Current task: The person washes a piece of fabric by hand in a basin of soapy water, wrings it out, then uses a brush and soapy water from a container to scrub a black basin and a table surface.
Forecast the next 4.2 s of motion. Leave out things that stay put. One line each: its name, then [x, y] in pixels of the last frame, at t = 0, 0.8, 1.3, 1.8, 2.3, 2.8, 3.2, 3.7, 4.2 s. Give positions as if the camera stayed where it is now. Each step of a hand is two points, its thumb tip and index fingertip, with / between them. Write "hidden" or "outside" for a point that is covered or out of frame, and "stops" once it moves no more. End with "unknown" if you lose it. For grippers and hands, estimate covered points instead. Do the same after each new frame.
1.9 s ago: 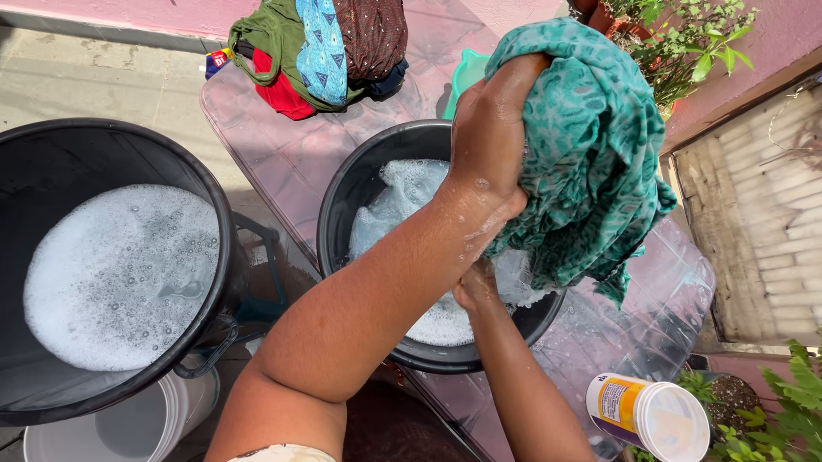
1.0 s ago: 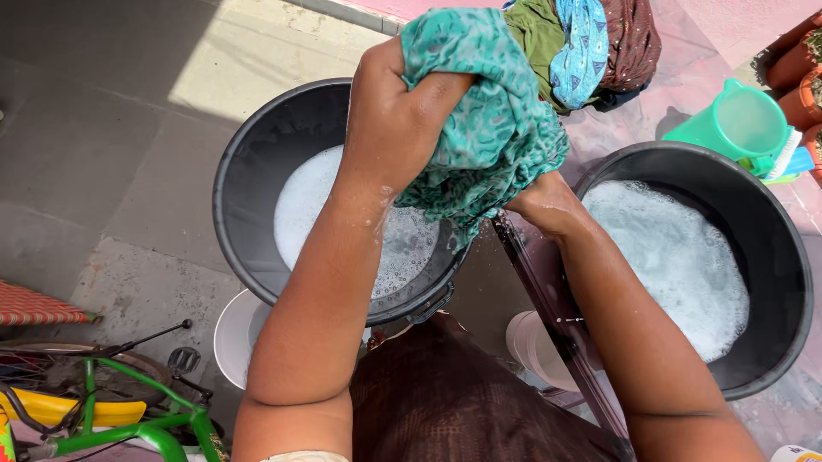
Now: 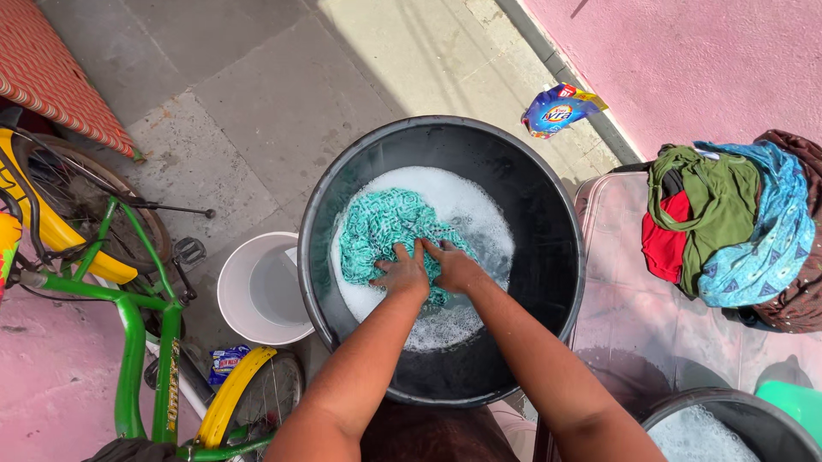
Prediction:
teal patterned garment: [396, 237] [414, 256] [469, 171] [452, 242] [468, 251] [453, 264] [439, 274] [457, 247] [481, 260]
left hand: [422, 279]/[415, 240] [384, 246]/[403, 227] [306, 127]/[310, 106] [361, 170]/[362, 127] [447, 253]/[451, 241] [414, 252]/[408, 256] [378, 290]/[383, 272] [451, 232]/[465, 227] [475, 267]/[490, 250]
right hand: [433, 278]/[417, 235] [457, 314]/[463, 289] [642, 141]/[660, 120] [588, 222]/[593, 209] [557, 275]/[579, 271] [497, 282]/[484, 293] [527, 264]/[519, 209] [475, 319]/[472, 288] [596, 246]/[595, 236]

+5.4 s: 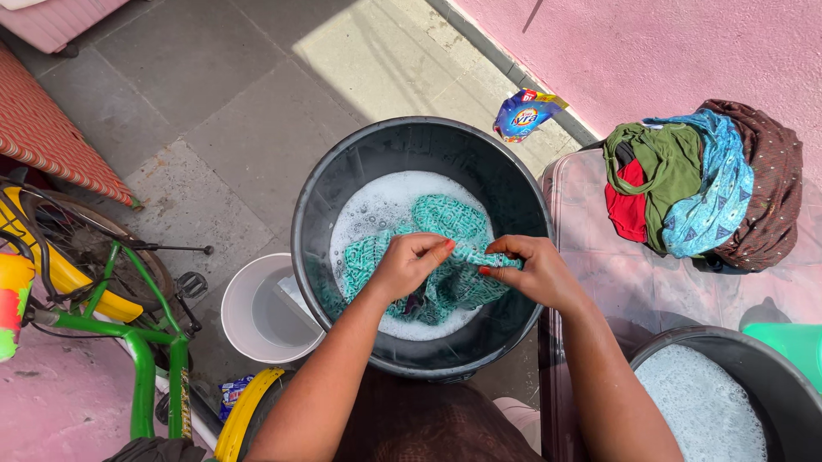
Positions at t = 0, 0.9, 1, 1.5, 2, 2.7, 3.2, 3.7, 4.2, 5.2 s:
teal patterned garment: [439, 267] [546, 225] [549, 218] [531, 243] [533, 221] [408, 279] [433, 287] [408, 277] [470, 163] [397, 272]
left hand: [446, 249]/[444, 257] [402, 254]/[405, 199] [409, 227]/[391, 184] [414, 239]/[411, 211] [390, 133]/[387, 122] [388, 295]/[390, 264] [375, 341]/[381, 322] [361, 298]/[371, 291] [392, 48]/[390, 15] [388, 327]/[379, 294]
right hand: [484, 274]/[486, 254] [692, 163]/[718, 164] [690, 165]/[722, 156] [642, 219]/[665, 211] [695, 192]/[727, 187] [445, 303]/[421, 269] [437, 331]/[425, 311] [463, 278]/[442, 278] [669, 132]/[659, 54] [423, 294]/[415, 281]

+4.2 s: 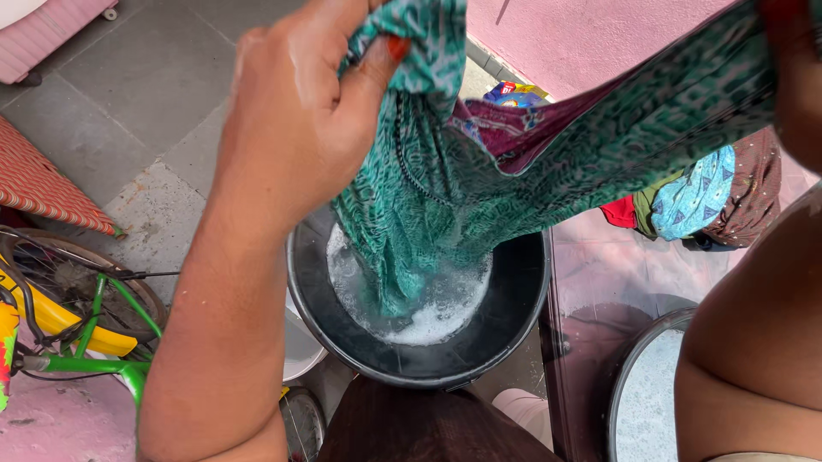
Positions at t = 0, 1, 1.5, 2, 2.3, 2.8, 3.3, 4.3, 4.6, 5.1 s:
teal patterned garment: [475, 167] [396, 273] [442, 243] [561, 194] [493, 239] [449, 285] [399, 318] [402, 286] [465, 242] [569, 233]
left hand: [393, 49]/[391, 14] [389, 330]/[379, 297] [444, 288]/[424, 222] [476, 329]/[476, 311] [433, 304]/[430, 286] [497, 227]/[466, 207] [446, 289]/[429, 238] [363, 326]/[353, 295] [413, 327]/[390, 232] [450, 262]/[442, 235]
right hand: [679, 131]/[670, 51] [423, 294]/[414, 281] [463, 238]/[450, 229] [793, 51]/[795, 61] [559, 226]/[552, 208] [453, 267]/[448, 242] [424, 303]/[423, 216] [447, 273]/[430, 256] [527, 220]/[526, 194] [736, 272]/[797, 274]

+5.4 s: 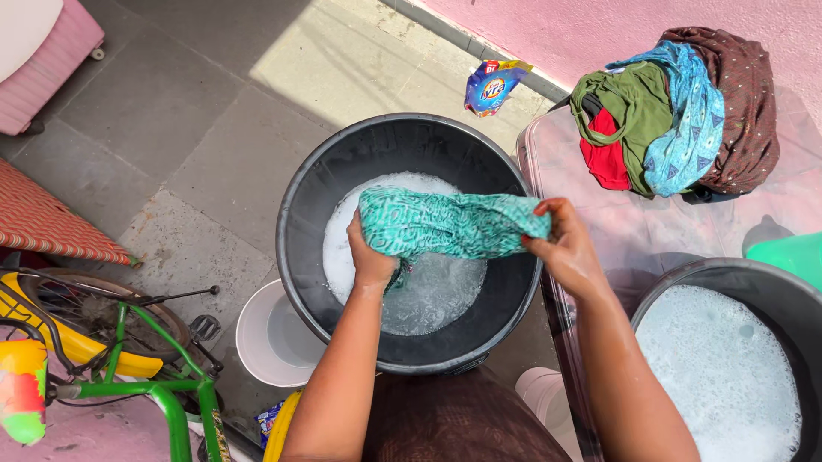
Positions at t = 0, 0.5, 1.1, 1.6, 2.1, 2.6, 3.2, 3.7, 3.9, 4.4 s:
teal patterned garment: [443, 225] [427, 249] [437, 262] [430, 281] [413, 307] [400, 292] [380, 205] [392, 215] [399, 224] [415, 223]
left hand: [397, 226]/[373, 202] [436, 260]/[408, 189] [406, 215]/[409, 179] [450, 244]/[456, 211] [439, 235]/[448, 220] [442, 233]/[443, 219] [436, 245]/[426, 211] [412, 216]/[406, 187] [419, 225]/[412, 200] [431, 247]/[409, 225]
right hand: [523, 242]/[536, 214] [422, 326]/[423, 243] [441, 284]/[433, 283] [437, 289]/[400, 266] [395, 254]/[400, 231] [398, 256]/[405, 244] [443, 312]/[408, 200] [464, 218]/[391, 231] [399, 278]/[386, 256] [397, 284]/[403, 265]

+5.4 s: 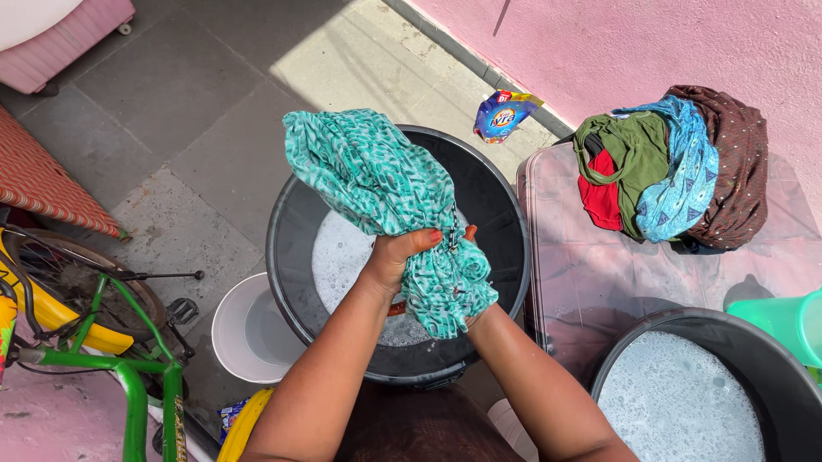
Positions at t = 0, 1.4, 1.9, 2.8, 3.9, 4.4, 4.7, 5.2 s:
teal patterned garment: [398, 205] [355, 228] [367, 221] [464, 203] [391, 215] [447, 207] [569, 173] [670, 146]
left hand: [430, 233]/[433, 209] [385, 263]/[364, 262] [400, 259]/[376, 244] [412, 225]/[406, 188] [323, 162]/[354, 147] [346, 182]/[399, 188] [396, 256]/[423, 242] [399, 256]/[419, 247]
right hand: [476, 224]/[416, 217] [372, 307]/[399, 264] [396, 316]/[416, 274] [533, 268]/[530, 228] [519, 162]/[548, 131] [511, 238]/[515, 150] unknown

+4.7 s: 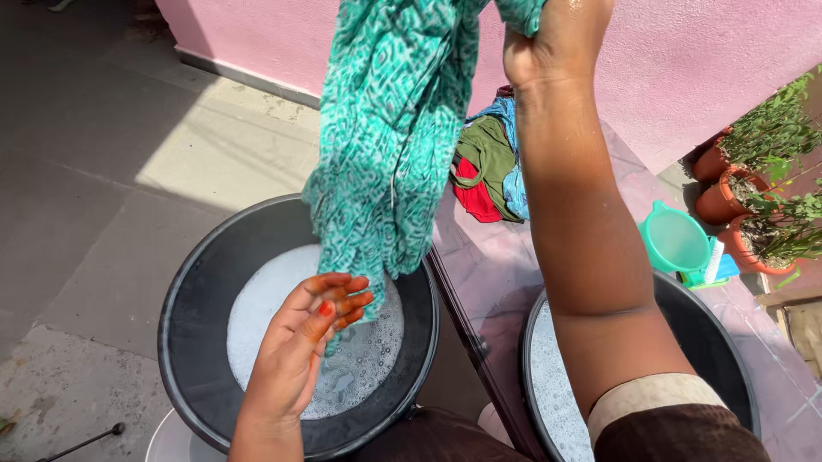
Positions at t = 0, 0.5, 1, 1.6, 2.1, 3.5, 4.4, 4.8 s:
teal patterned garment: [455, 181] [526, 136] [512, 140] stops
shallow black basin: [649, 372] [649, 372] [649, 372] [649, 372] [620, 371] [595, 363] [573, 396] [574, 381]
left hand: [326, 301]/[348, 280] [331, 302]/[348, 287] [441, 326]/[452, 320] [535, 448]/[541, 414] outside/[621, 440] [538, 335]/[537, 302] [463, 391]/[453, 344] [465, 381]/[447, 344]

